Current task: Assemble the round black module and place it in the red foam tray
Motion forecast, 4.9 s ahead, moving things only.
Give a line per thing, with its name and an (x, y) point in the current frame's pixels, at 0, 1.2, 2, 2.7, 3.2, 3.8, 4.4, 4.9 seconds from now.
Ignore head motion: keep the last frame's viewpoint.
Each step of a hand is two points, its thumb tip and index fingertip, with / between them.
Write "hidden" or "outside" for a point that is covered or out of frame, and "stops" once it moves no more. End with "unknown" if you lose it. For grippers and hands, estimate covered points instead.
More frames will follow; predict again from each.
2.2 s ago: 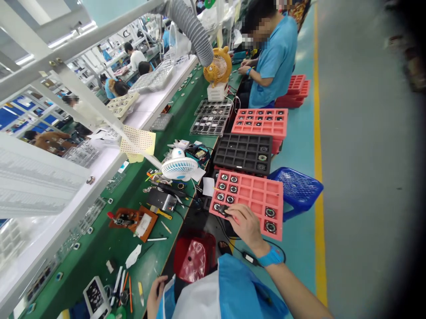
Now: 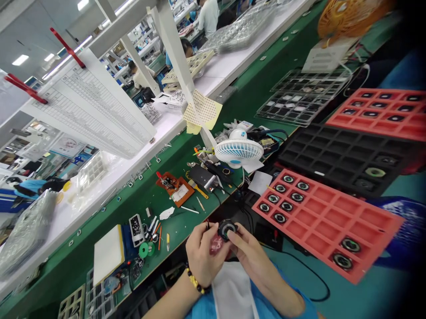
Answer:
round black module: (227, 229) (231, 232) (221, 235) (214, 237) (214, 238) (214, 239) (220, 243) (222, 242)
metal tweezers: (208, 227) (211, 229) (217, 233) hidden hidden hidden (202, 233) (205, 231)
left hand: (225, 238)/(218, 226) (229, 243)/(221, 225) (221, 242)/(224, 232) (204, 231)/(223, 238) (204, 231)/(224, 241) (204, 233)/(224, 242) (225, 252)/(215, 236) (230, 251)/(218, 235)
right hand: (228, 230)/(228, 232) (241, 226)/(231, 230) (238, 229)/(225, 235) (237, 229)/(229, 236) (234, 229)/(227, 237) (233, 229)/(226, 237) (227, 240)/(218, 241) (230, 237)/(221, 241)

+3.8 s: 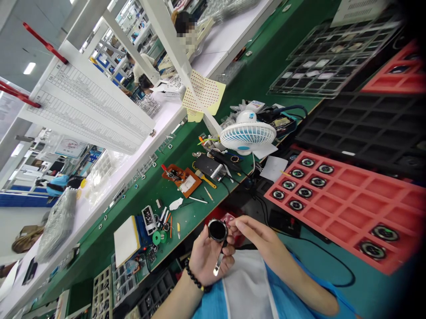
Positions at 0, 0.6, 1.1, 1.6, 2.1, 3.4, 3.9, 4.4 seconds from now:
round black module: (218, 230) (225, 235) (227, 233) (228, 231) (233, 237) (235, 232) (321, 218) (325, 216)
metal tweezers: hidden (206, 224) (209, 222) (210, 222) (213, 227) (217, 236) (232, 238) (243, 240)
left hand: (207, 225)/(229, 234) (230, 243)/(220, 227) (235, 242)/(222, 226) (233, 240)/(221, 225) (240, 247)/(227, 230) (239, 247)/(223, 223) (241, 246)/(240, 234) (250, 241)/(248, 230)
right hand: (237, 221)/(230, 228) (231, 232)/(222, 232) (234, 229)/(226, 232) (232, 228)/(226, 233) (241, 234)/(238, 242) (236, 227)/(236, 235) (315, 217)/(318, 216) (320, 212)/(326, 208)

